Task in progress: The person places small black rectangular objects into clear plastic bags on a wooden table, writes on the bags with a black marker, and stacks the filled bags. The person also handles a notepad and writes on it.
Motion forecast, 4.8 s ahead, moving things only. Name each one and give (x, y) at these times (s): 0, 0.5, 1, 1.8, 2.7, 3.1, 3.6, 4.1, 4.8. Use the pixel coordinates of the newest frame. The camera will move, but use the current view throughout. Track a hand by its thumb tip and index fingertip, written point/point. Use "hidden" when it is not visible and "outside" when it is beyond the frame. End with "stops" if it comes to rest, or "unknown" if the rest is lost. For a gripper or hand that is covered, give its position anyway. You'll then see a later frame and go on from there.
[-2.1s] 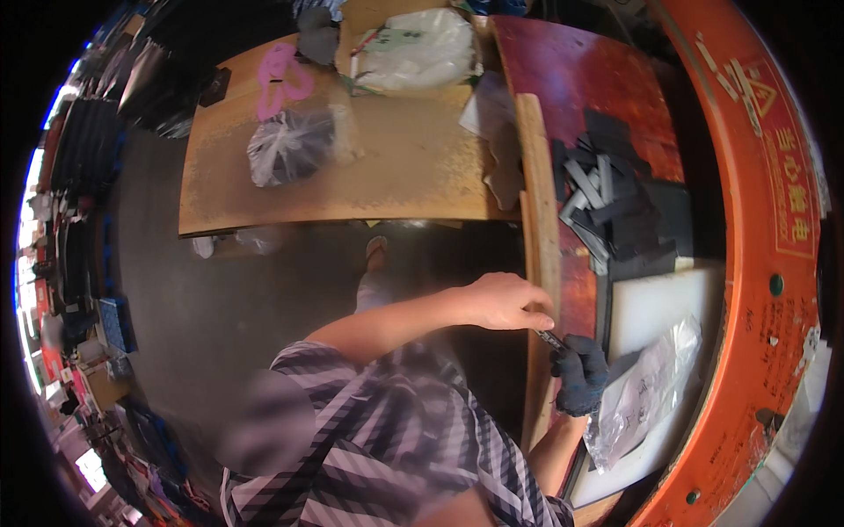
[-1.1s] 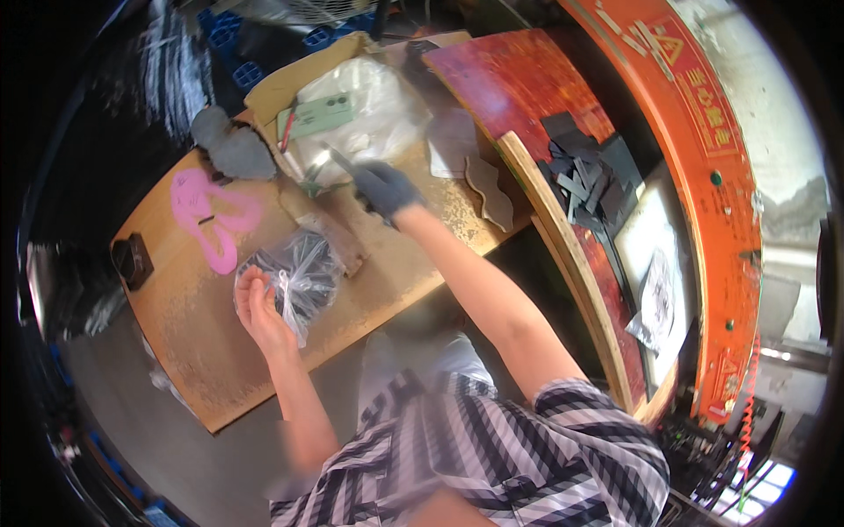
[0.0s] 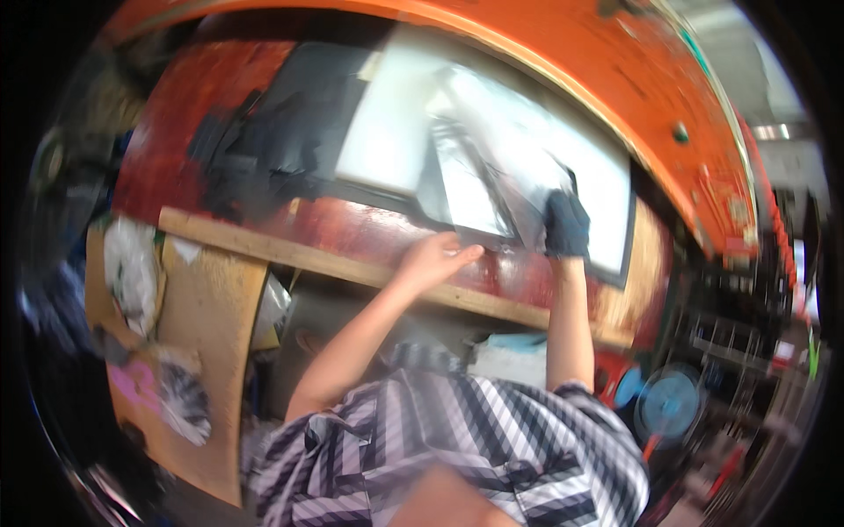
clear plastic bag with handwriting: (501, 152) (463, 189) (213, 331) (344, 290) (272, 330) (255, 350) (236, 390) (269, 430) (276, 508)
empty clear plastic bag: hidden (292, 250) (179, 438) (92, 387) (149, 283) (145, 288) (140, 307) stops
left hand: (478, 252)/(460, 249) (254, 331)/(260, 319) (158, 462)/(155, 455) (67, 435)/(69, 429) (154, 334)/(153, 323) (145, 329)/(135, 318) (213, 370)/(212, 358) (236, 431)/(245, 429) outside
right hand: (551, 212)/(549, 211) (489, 205)/(490, 187) (236, 373)/(240, 370) (397, 326)/(409, 328) (283, 363)/(285, 358) (248, 363)/(245, 354) (229, 455)/(220, 457) (250, 488)/(238, 486) (251, 524)/(248, 513)

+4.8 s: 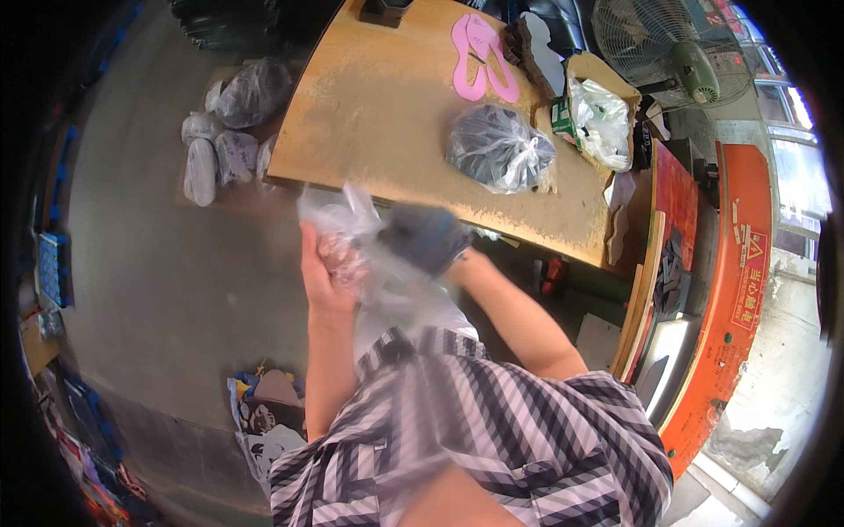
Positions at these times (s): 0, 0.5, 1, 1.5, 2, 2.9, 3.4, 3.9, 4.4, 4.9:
clear plastic bag with handwriting: (363, 250) (467, 240) (537, 241) (630, 218) (623, 238) (611, 219) stops
bunch of black rectangular strips: (670, 274) (670, 274) (670, 274) (670, 274) (662, 271) (586, 225) (599, 220) stops
left hand: (307, 218)/(329, 241) (411, 215)/(390, 173) (489, 235)/(492, 225) (587, 185)/(598, 190) (587, 208)/(596, 209) (583, 205)/(590, 205) (584, 185)/(578, 169) (671, 245)/(670, 230) (655, 255)/(656, 241) (649, 196)/(653, 188)
right hand: (391, 231)/(408, 224) (536, 234)/(539, 241) (561, 241)/(565, 247) (669, 292)/(669, 298) (660, 266)/(674, 279) (575, 228)/(573, 219) (617, 266)/(614, 258) (649, 311)/(668, 301) (653, 275)/(674, 242) (671, 257)/(680, 241)

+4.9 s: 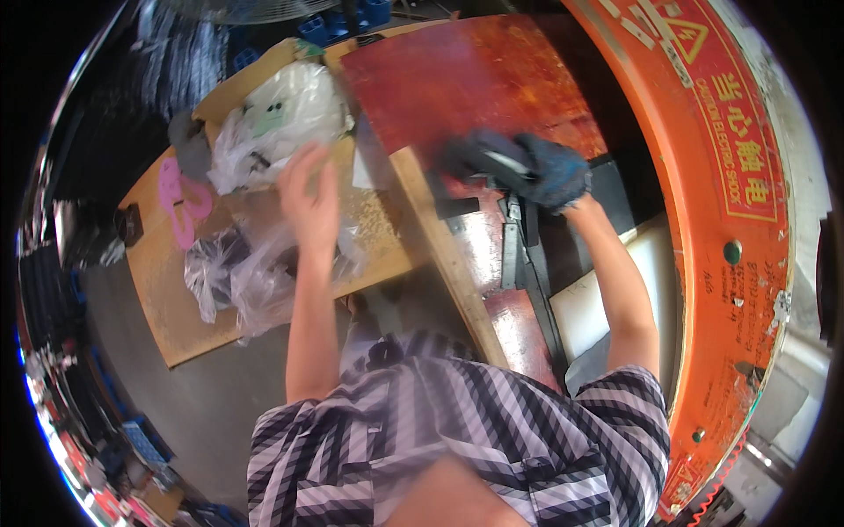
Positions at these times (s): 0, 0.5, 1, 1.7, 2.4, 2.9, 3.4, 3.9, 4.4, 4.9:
clear plastic bag with handwriting: (280, 274) (309, 263) (298, 259) (280, 239) (280, 239) (280, 239) (280, 239) (277, 251) (263, 232) (263, 232)
bunch of black rectangular strips: (491, 158) (527, 153) (302, 256) hidden hidden hidden hidden hidden hidden hidden
bunch of black rectangular strips: (517, 237) (517, 237) (517, 237) (517, 237) (557, 205) (565, 242) (301, 258) (278, 261) (265, 233) (265, 233)
left hand: (333, 168)/(328, 151) (259, 279)/(259, 273) (226, 264)/(239, 259) (471, 216)/(488, 156) (455, 198)/(467, 179) (477, 166)/(477, 158) (274, 259)/(288, 253) (244, 279)/(271, 272) (307, 280)/(307, 260) (490, 149)/(494, 132)
right hand: (512, 179)/(515, 139) (505, 178)/(552, 122) (304, 266)/(299, 240) (548, 225)/(594, 188) (541, 222)/(546, 207) (546, 250)/(550, 233) (312, 283)/(315, 274) (251, 235)/(260, 231) (468, 242)/(484, 236) (489, 248)/(490, 244)

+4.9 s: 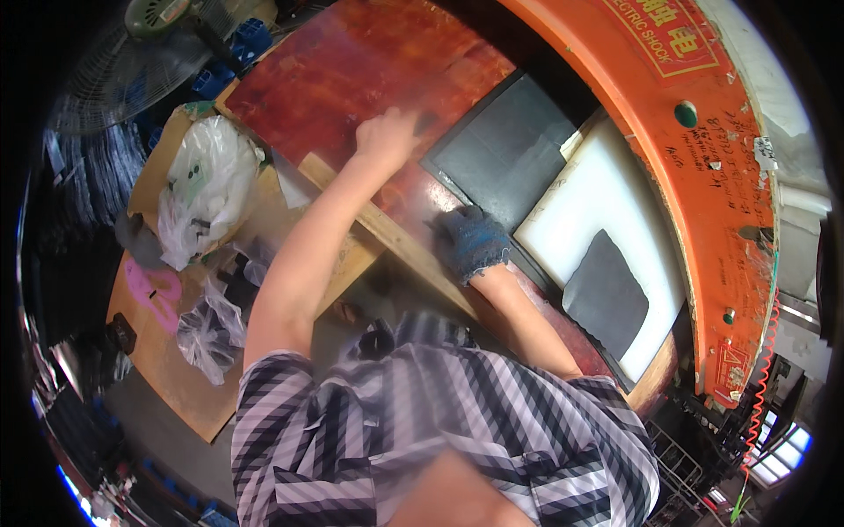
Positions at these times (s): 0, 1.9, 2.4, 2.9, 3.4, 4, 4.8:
clear plastic bag with handwriting: (240, 274) (240, 337) (186, 487) (170, 465) (149, 476) (157, 482) (172, 481)
knotted clear bag of black pieces: (211, 336) (211, 336) (211, 336) (211, 336) (210, 330) (217, 331) (186, 424)
bunch of black rectangular strips: (241, 279) (246, 334) (193, 482) (171, 462) (151, 472) (156, 474) hidden
left hand: (412, 138)/(410, 120) (185, 397)/(193, 386) outside (157, 496)/(156, 483) (144, 492)/(137, 475) (156, 504)/(147, 486) (179, 495)/(166, 480)
right hand: (445, 228)/(445, 224) (276, 312)/(284, 299) (208, 441)/(204, 413) (192, 460)/(177, 433) (210, 369)/(195, 323) (194, 339)/(191, 329) (148, 431)/(149, 430)

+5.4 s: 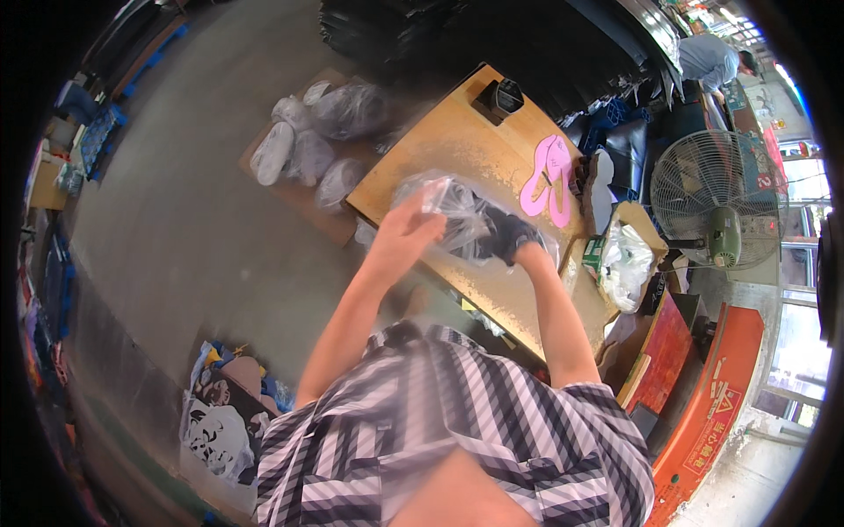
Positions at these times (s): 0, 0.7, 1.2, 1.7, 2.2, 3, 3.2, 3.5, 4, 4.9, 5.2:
clear plastic bag with handwriting: (459, 220) (450, 214) (454, 217) (454, 215) (444, 208) (443, 217) (444, 215) (453, 215) (455, 214) (449, 219) (458, 215)
left hand: (441, 221)/(442, 185) (488, 227)/(492, 211) (451, 230)/(456, 233) (449, 203)/(448, 186) (496, 232)/(503, 211) (490, 249)/(490, 238) (485, 230)/(492, 227) (473, 246)/(484, 241) (487, 199)/(482, 195) (432, 226)/(430, 224) (492, 218)/(494, 219)
right hand: (486, 243)/(492, 221) (560, 208)/(553, 194) (540, 214)/(531, 198) (565, 204)/(546, 185) (490, 246)/(485, 241) (529, 215)/(518, 210) (508, 247)/(500, 246) (525, 240)/(523, 228) (489, 216)/(486, 203) (486, 232)/(490, 235) (515, 233)/(510, 237)

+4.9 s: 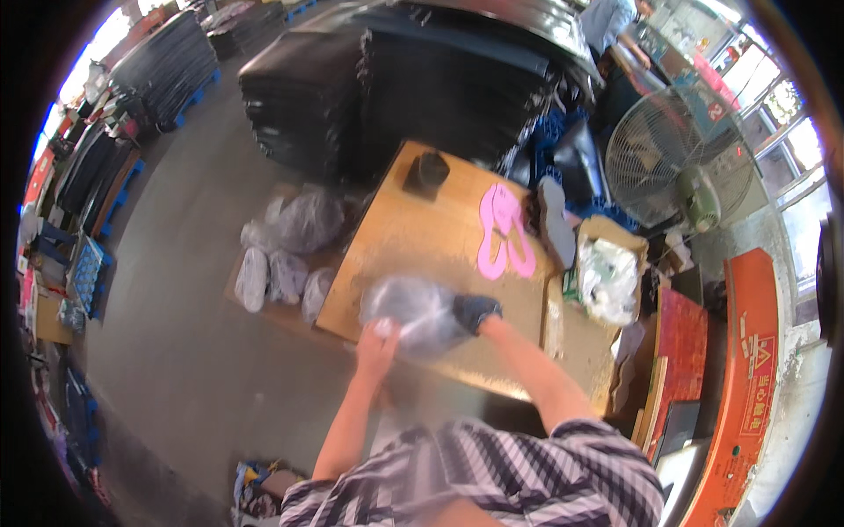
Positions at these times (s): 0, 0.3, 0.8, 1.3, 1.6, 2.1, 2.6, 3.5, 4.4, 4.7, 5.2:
clear plastic bag with handwriting: (414, 314) (417, 311) (415, 316) (412, 312) (415, 307) (413, 308) (410, 309) (397, 332) (431, 335) (431, 324) (416, 298)
left hand: (396, 330)/(395, 327) (446, 306)/(451, 304) (437, 320)/(443, 310) (443, 315)/(444, 312) (433, 306)/(441, 295) (424, 299)/(428, 295) (415, 333)/(421, 326) (395, 334)/(429, 328) (375, 309)/(402, 301) (365, 314)/(401, 301) (374, 290)/(378, 295)
right hand: (456, 312)/(462, 311) (478, 307)/(476, 312) (443, 311)/(441, 306) (445, 320)/(444, 325) (461, 291)/(461, 283) (439, 302)/(436, 296) (435, 299)/(436, 297) (462, 334)/(442, 333) (457, 306)/(441, 312) (458, 286)/(436, 296) (460, 282)/(468, 278)

